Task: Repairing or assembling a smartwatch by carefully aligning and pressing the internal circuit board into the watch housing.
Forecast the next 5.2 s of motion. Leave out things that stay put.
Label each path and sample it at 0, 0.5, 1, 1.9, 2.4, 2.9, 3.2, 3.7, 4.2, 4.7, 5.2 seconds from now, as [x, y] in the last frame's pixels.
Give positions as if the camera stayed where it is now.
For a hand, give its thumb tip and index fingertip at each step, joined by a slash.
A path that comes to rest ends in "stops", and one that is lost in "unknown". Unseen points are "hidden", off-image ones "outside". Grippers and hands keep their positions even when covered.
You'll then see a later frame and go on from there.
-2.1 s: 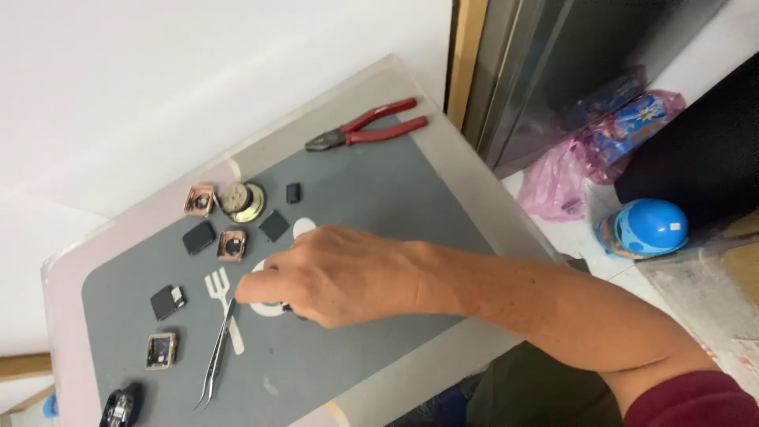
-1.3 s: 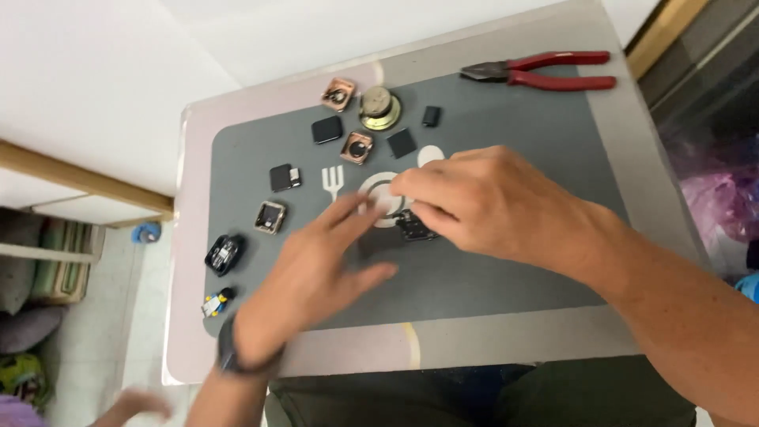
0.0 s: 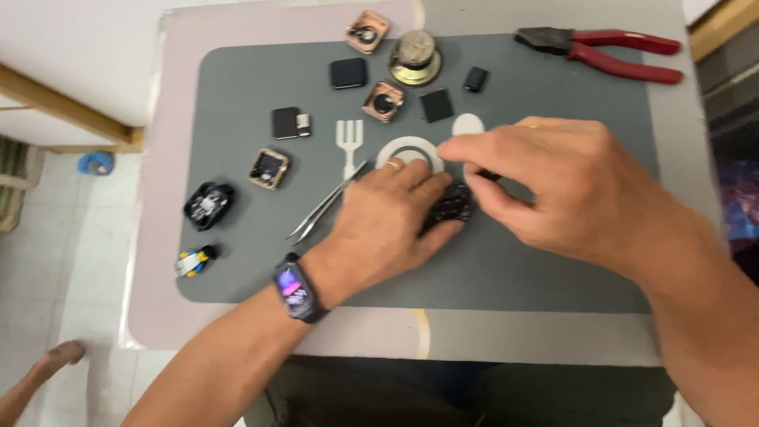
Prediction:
black screwdriver with yellow cap: [489, 174] [495, 176] [490, 182] [493, 181] [498, 178] [508, 193] [509, 193] [495, 175] [488, 181] [495, 174] [491, 179]

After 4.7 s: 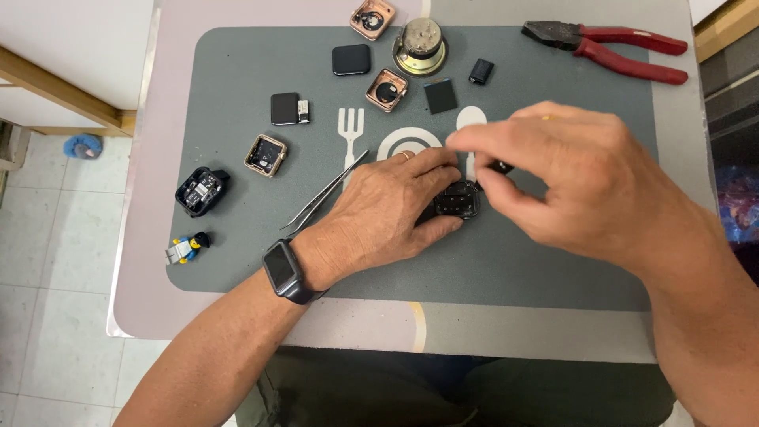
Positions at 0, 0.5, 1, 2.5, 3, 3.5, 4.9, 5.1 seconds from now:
right hand: [480, 158]/[456, 148] [485, 157]/[456, 153] [484, 152]/[460, 148] [486, 167]/[449, 150] [478, 154]/[482, 133] [481, 156]/[458, 140] [487, 159]/[455, 149] [490, 151]/[464, 147]

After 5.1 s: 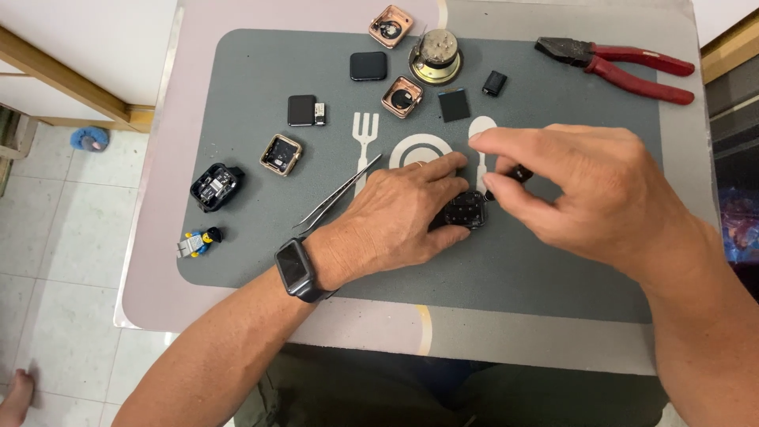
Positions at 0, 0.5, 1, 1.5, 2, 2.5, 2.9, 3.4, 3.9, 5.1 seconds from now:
black screwdriver with yellow cap: [519, 174] [513, 179] [522, 177] [510, 188] [520, 179] [512, 186] stops
right hand: [504, 160]/[479, 155] [499, 169]/[471, 151] [495, 162]/[482, 155] [495, 176]/[466, 165] [496, 167]/[476, 158] [493, 176]/[466, 162] [495, 172]/[471, 163] [498, 172]/[467, 152] [493, 163]/[475, 153] [504, 175]/[472, 158]

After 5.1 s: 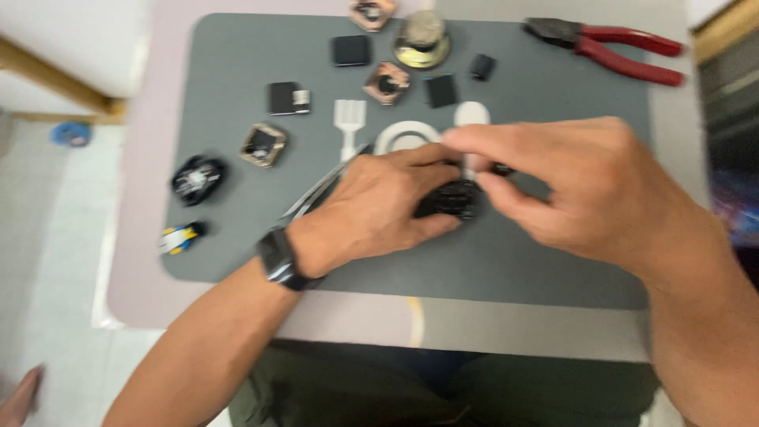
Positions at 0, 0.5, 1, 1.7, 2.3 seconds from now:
black screwdriver with yellow cap: [502, 170] [513, 157] [512, 161] [514, 167] [503, 167]
right hand: [490, 160]/[456, 144] [490, 149]/[469, 127] [490, 154]/[474, 140] [502, 152]/[494, 170] [491, 160]/[453, 143]

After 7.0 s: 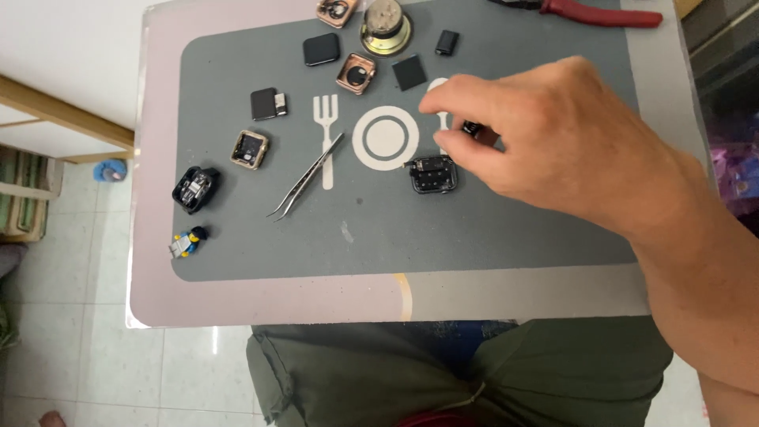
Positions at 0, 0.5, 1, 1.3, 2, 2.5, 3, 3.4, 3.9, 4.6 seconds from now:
black screwdriver with yellow cap: [473, 128] [469, 132] [472, 134] [466, 123] [452, 140] [465, 122] [451, 133] [463, 129] [456, 128] [461, 115]
right hand: [453, 122]/[443, 122] [448, 115]/[428, 125] [449, 116]/[429, 119] [465, 127]/[418, 103] [449, 133]/[405, 121] [445, 112]/[427, 106] [439, 126]/[406, 117] [435, 113]/[423, 113] [446, 123]/[406, 109] [463, 105]/[429, 92]

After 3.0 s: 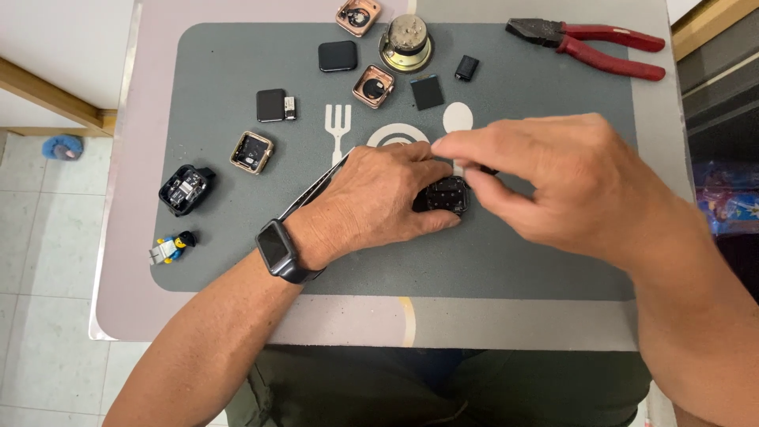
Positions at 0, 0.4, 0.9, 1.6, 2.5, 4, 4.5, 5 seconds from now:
black screwdriver with yellow cap: [486, 170] [497, 167] [491, 165] [496, 153] [488, 158] [492, 157] [485, 163] [491, 156]
right hand: [471, 160]/[444, 148] [469, 146]/[459, 146] [478, 157]/[444, 140] [497, 141]/[467, 126] [485, 147]/[444, 123] [478, 132]/[451, 125] [473, 140]/[439, 132] [487, 136]/[443, 124]

